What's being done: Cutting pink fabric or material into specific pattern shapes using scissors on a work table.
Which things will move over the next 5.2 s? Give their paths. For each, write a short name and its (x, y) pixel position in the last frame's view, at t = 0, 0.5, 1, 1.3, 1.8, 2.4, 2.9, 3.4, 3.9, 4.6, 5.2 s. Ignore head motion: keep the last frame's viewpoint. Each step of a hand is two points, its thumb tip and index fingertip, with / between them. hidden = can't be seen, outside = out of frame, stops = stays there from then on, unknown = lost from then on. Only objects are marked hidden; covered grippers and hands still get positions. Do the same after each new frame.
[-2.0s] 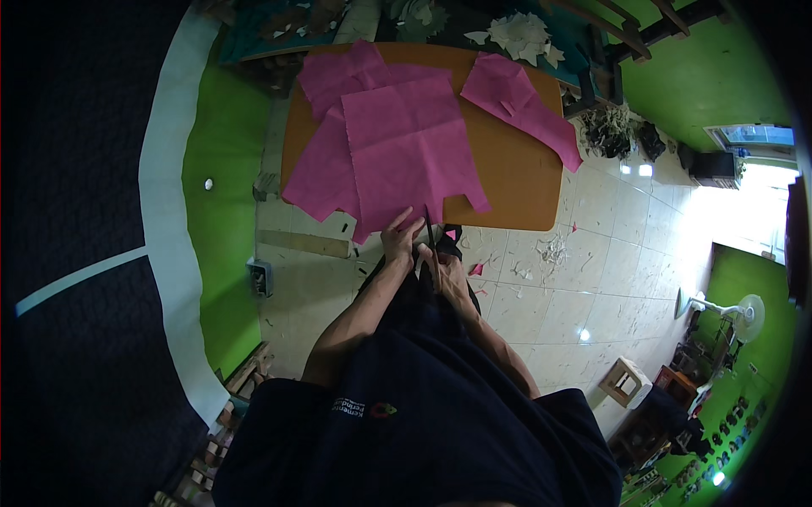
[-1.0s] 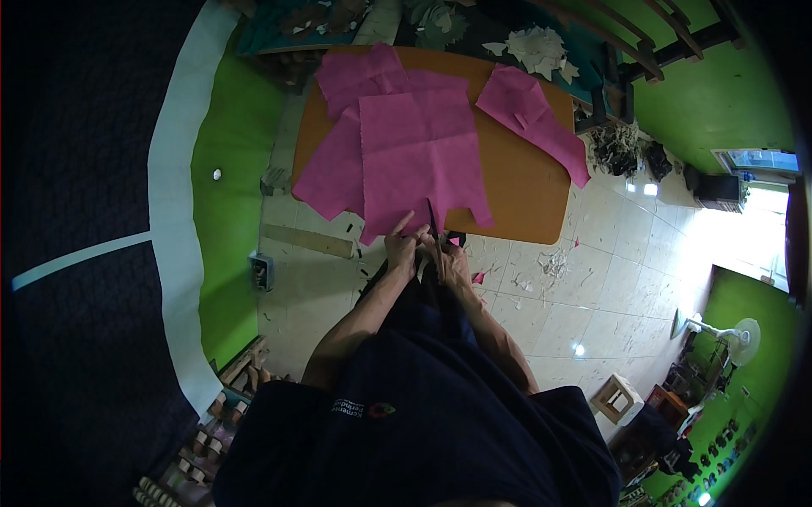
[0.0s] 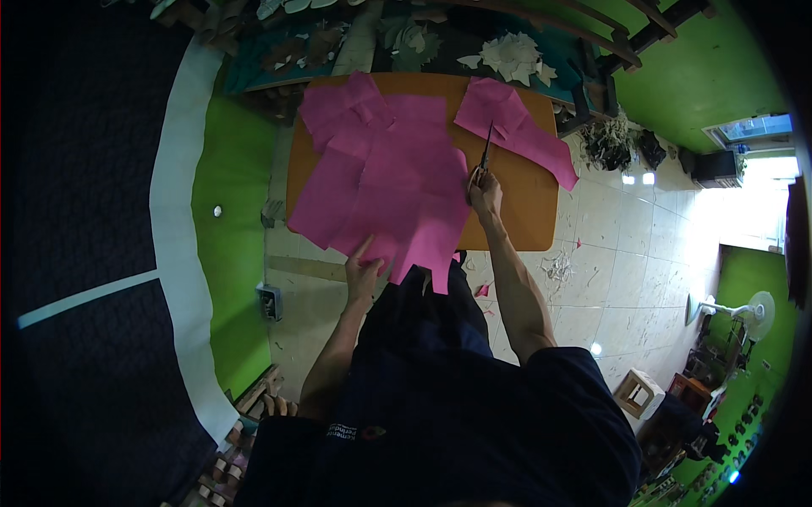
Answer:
large dark scissors: (483, 161) (515, 258) (420, 259) (423, 250) (423, 254) (424, 252) (422, 250) (421, 250) (417, 246) (415, 245) (402, 244)
large creased pink fabric sheet: (412, 205) (450, 203) (448, 203) (444, 204) (437, 209) stops
left hand: (382, 263)/(373, 239) (400, 226)/(394, 207) (402, 234)/(393, 212) (398, 234)/(389, 214) (396, 234)/(386, 216) (397, 233)/(387, 214) (396, 235)/(387, 215) (397, 234)/(387, 214) (397, 235)/(387, 214) (390, 228)/(383, 214) (384, 228)/(381, 214)
right hand: (468, 178)/(476, 183) (503, 262)/(502, 269) (429, 266)/(418, 289) (427, 256)/(424, 278) (421, 268)/(439, 280) (422, 268)/(439, 276) (420, 265)/(440, 278) (420, 265)/(438, 275) (412, 265)/(428, 273) (414, 259)/(430, 276) (403, 245)/(408, 275)

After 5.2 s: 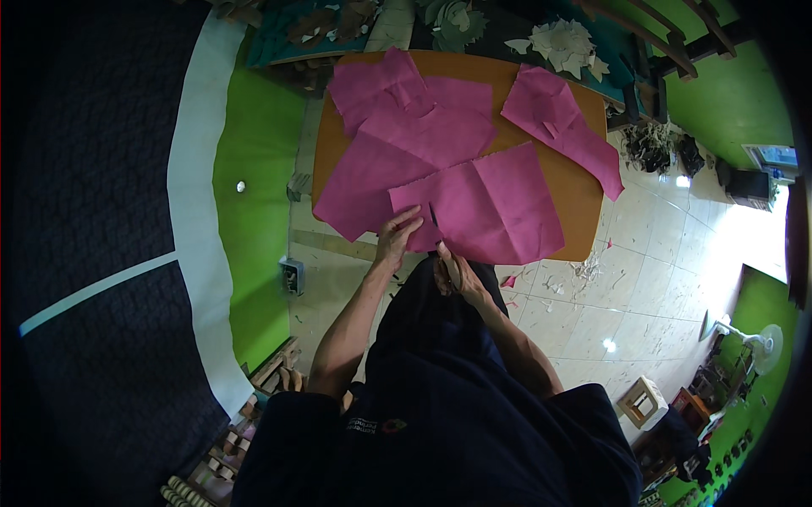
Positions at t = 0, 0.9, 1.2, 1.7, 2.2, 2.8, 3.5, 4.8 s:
large dark scissors: (440, 243) (432, 243) (432, 246) (430, 244) (428, 246) (428, 237) (431, 202) (519, 239)
pink fabric strip: hidden hidden hidden hidden hidden hidden (406, 209) (507, 126)
left hand: (422, 222)/(420, 206) (419, 222)/(419, 207) (420, 224)/(420, 209) (417, 222)/(418, 207) (418, 221)/(417, 204) (417, 224)/(414, 203) (413, 220)/(412, 197) (495, 145)/(490, 114)
right hand: (442, 245)/(442, 276) (435, 246)/(430, 268) (425, 244)/(425, 268) (419, 245)/(422, 271) (418, 244)/(423, 268) (419, 235)/(418, 256) (422, 218)/(421, 234) (503, 253)/(504, 246)

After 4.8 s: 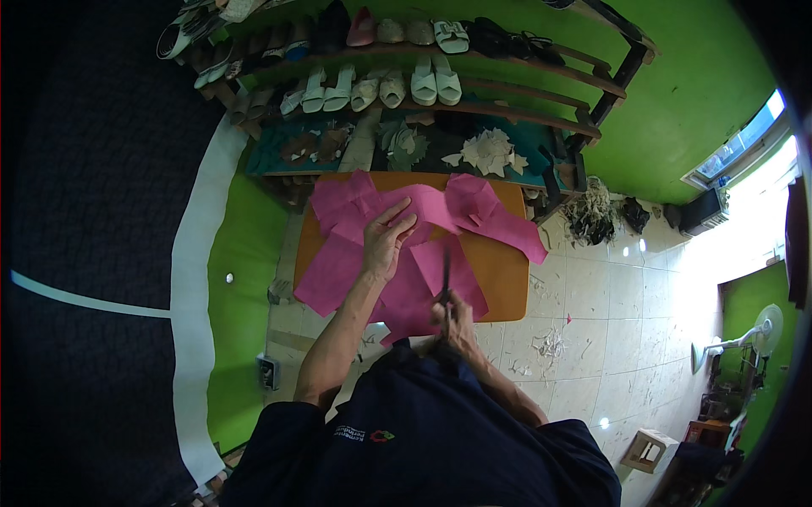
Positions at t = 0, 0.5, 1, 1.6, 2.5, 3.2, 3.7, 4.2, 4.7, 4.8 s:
large dark scissors: (447, 292) (439, 289) (418, 331) (415, 327) (415, 323) (415, 316) (418, 307) stops
pink fabric strip: (421, 208) (430, 249) (414, 306) (414, 305) (413, 306) (404, 301) stops
left hand: (414, 220)/(411, 202) (422, 260)/(420, 242) (403, 313)/(402, 301) (405, 314)/(403, 300) (410, 313)/(406, 296) (395, 292)/(394, 281) (399, 295)/(402, 282) (401, 294)/(403, 282) stops
right hand: (433, 301)/(438, 301) (427, 304)/(439, 318) (413, 335)/(423, 360) (409, 332)/(418, 354) (406, 327)/(414, 343) (415, 320)/(420, 342) (411, 317)/(423, 333) stops

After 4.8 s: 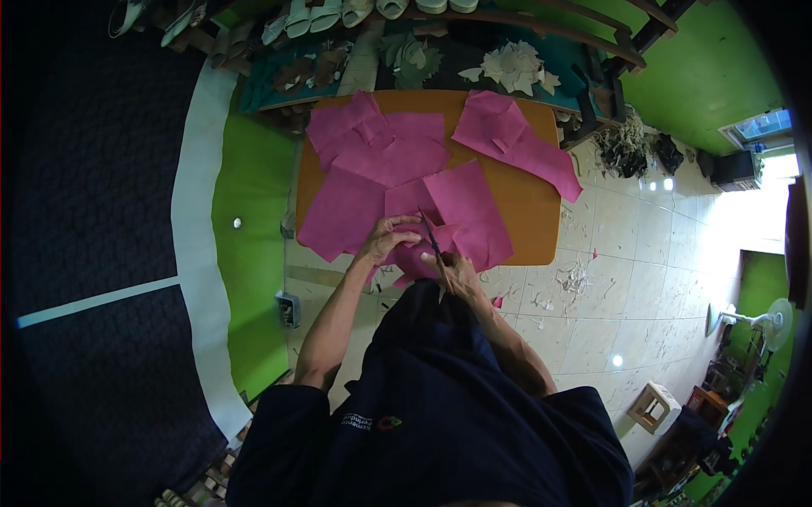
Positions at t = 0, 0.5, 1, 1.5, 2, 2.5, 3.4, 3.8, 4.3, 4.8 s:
large dark scissors: (435, 247) (464, 232) (517, 169) (454, 203) (460, 178) (430, 215) (427, 202) (430, 204) (429, 200) (435, 204)
pink fabric strip: (415, 245) (420, 248) (430, 229) (430, 252) (440, 231) (372, 137) (389, 147) (388, 146) (394, 158) (401, 159)
small pink fabric piece: hidden (445, 226) (502, 130) stops
left hand: (419, 238)/(422, 221) (423, 240)/(411, 200) (424, 229)/(418, 221) (417, 242)/(414, 238) (427, 235)/(431, 221) (386, 157)/(374, 128) (399, 170)/(389, 131) (401, 171)/(391, 130) (408, 173)/(395, 135) (415, 181)/(404, 142)
right hand: (426, 257)/(444, 275) (437, 245)/(451, 249) (492, 183)/(502, 185) (450, 222)/(464, 218) (447, 207)/(460, 201) (421, 235)/(437, 240) (410, 221)/(436, 231) (411, 223)/(444, 238) (412, 221)/(444, 236) (418, 221)/(451, 237)

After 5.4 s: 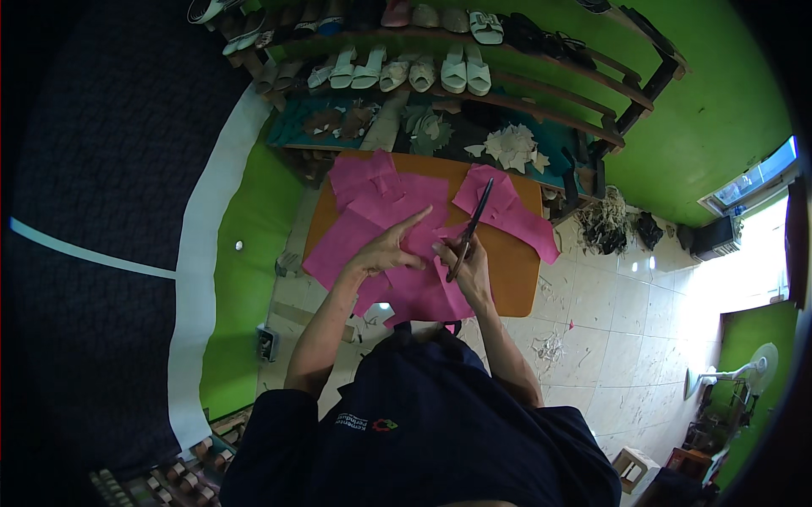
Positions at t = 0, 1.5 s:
large dark scissors: (469, 231) (434, 251)
pink fabric strip: (424, 246) (407, 200)
left hand: (423, 260)/(428, 205) (420, 216)/(414, 195)
right hand: (443, 244)/(455, 251) (420, 263)/(442, 282)

